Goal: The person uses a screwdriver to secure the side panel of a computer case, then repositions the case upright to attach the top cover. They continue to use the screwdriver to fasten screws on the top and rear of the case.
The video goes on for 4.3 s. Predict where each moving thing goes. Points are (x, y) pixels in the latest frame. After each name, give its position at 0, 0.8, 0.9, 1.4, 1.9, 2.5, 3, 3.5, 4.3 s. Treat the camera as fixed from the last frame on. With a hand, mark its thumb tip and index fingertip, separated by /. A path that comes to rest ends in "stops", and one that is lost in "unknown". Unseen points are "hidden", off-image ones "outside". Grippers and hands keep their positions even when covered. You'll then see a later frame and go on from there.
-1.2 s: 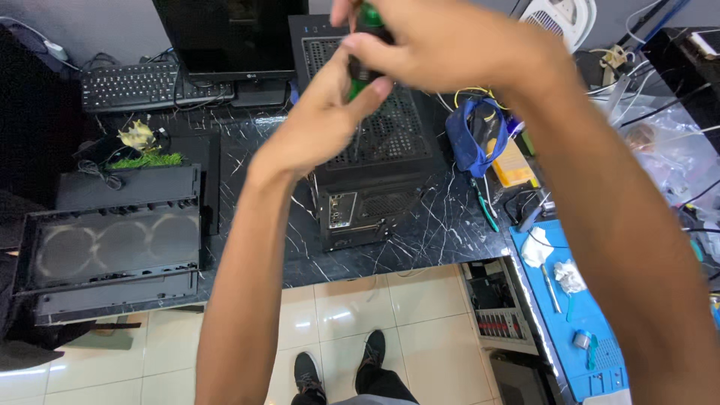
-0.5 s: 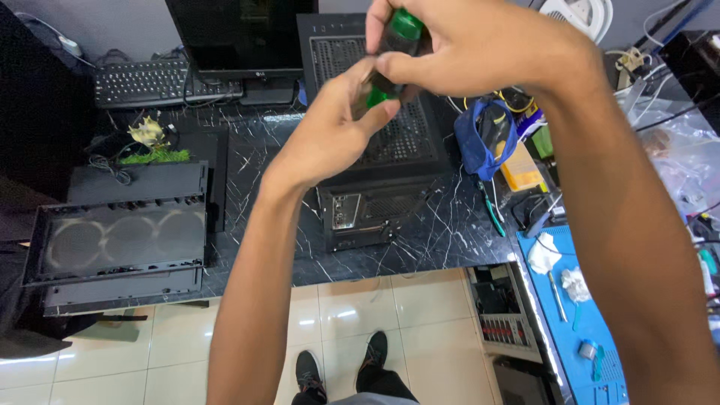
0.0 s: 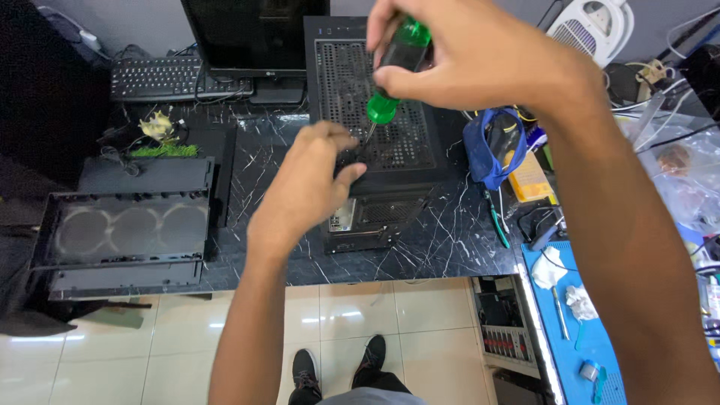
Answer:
green and black screwdriver: (386, 99) (408, 88) (412, 87) (374, 44) (337, 102) (344, 100) (343, 102) (341, 103) (280, 198)
left hand: (368, 172)/(360, 139) (347, 162)/(349, 167) (349, 161)/(351, 162) (251, 172)/(255, 178) (231, 230)/(226, 218) (226, 208)/(234, 215) (237, 207)/(238, 197) (221, 208)/(224, 198) (234, 224)/(231, 215)
right hand: (384, 79)/(379, 54) (418, 64)/(418, 42) (423, 62)/(426, 39) (414, 34)/(432, 22) (366, 101)/(384, 102) (375, 105)/(393, 103) (374, 106)/(390, 105) (373, 105)/(391, 103) (256, 198)/(268, 212)

